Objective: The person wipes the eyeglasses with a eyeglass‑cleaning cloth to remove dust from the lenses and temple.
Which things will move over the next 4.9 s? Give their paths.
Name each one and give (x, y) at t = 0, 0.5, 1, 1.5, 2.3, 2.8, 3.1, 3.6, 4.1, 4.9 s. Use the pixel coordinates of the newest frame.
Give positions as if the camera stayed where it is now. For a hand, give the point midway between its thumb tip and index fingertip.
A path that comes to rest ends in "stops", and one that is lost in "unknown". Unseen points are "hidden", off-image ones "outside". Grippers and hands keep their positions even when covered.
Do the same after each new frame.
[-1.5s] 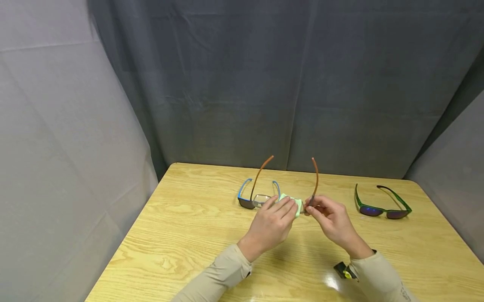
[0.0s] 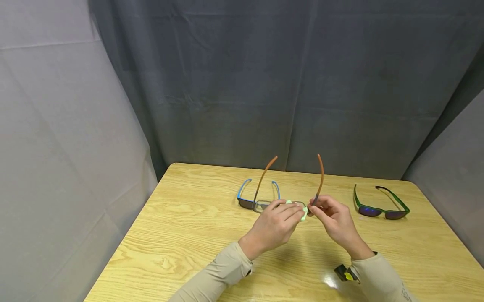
light green cleaning cloth: (300, 208) (301, 208) (282, 206) (254, 192) (265, 195) (264, 195) (262, 195) (261, 195) stops
clear eyeglasses with orange temples: (281, 201) (283, 203) (290, 199) (288, 200) (286, 205) (285, 205) (283, 207) (282, 206) (282, 207) (278, 214)
left hand: (306, 214) (307, 215) (288, 203) (258, 183) (268, 183) (270, 189) (267, 190) (265, 192) (265, 192) (264, 185)
right hand: (315, 204) (317, 204) (320, 200) (320, 202) (317, 206) (316, 205) (312, 204) (311, 206) (310, 204) (306, 212)

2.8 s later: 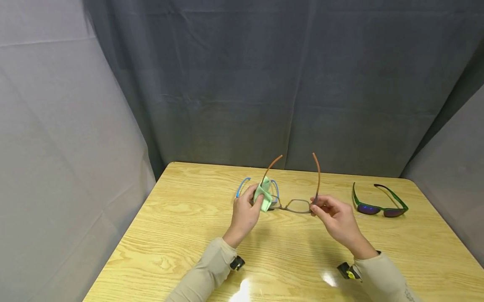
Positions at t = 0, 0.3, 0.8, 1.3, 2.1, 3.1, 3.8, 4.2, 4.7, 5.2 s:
light green cleaning cloth: (264, 194) (262, 195) (261, 194) (260, 194) (259, 191) (254, 184) (250, 183) (250, 182) (247, 179) (245, 176)
clear eyeglasses with orange temples: (285, 204) (283, 206) (282, 206) (282, 206) (278, 213) (276, 217) (274, 219) stops
left hand: (270, 188) (267, 190) (265, 191) (265, 191) (264, 185) (258, 180) (255, 178) (254, 177) (252, 175) (250, 173)
right hand: (316, 204) (312, 204) (311, 205) (310, 203) (305, 211) (304, 215) (301, 216) stops

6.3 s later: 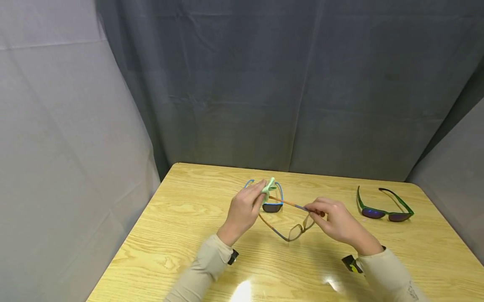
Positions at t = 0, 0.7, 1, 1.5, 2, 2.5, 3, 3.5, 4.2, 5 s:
light green cleaning cloth: (268, 188) (285, 199) (288, 201) (291, 203) (290, 205) (289, 205) (288, 207) (287, 208) (284, 206) (279, 204)
left hand: (272, 186) (290, 201) (294, 205) (298, 206) (294, 205) (294, 205) (294, 206) (292, 207) (288, 206) (284, 203)

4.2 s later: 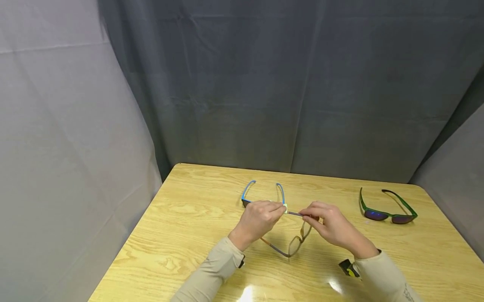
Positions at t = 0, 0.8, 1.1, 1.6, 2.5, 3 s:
light green cleaning cloth: (285, 207) (280, 206) (278, 203) (275, 201) (268, 199) (255, 192)
clear eyeglasses with orange temples: (299, 235) (300, 234) (300, 235) (303, 235) (305, 235) (310, 231)
left hand: (289, 207) (286, 205) (283, 203) (280, 200) (273, 198) (263, 193)
right hand: (306, 216) (309, 214) (311, 214) (314, 214) (317, 214) (324, 212)

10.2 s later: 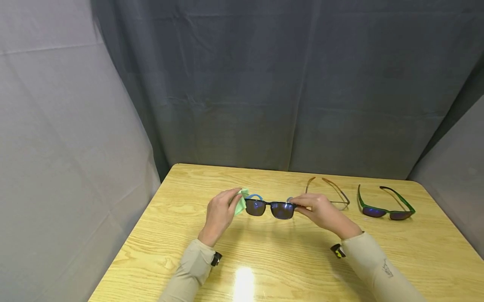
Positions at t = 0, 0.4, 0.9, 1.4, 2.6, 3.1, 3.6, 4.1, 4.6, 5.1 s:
light green cleaning cloth: (241, 201) (245, 203) (253, 200) (258, 200) (264, 201) (268, 200) (270, 202) (276, 204) (281, 205) (282, 207)
sunglasses with blue temples: (269, 205) (271, 204) (275, 200) (280, 198) (283, 198) (281, 199) (281, 199) (280, 201) stops
left hand: (248, 191) (255, 193) (261, 193) (263, 198) (271, 201) (275, 201) (277, 202) (283, 204) (288, 207) (290, 209)
right hand: (298, 206) (300, 208) (303, 205) (309, 203) (313, 202) (312, 203) (312, 204) (311, 204) stops

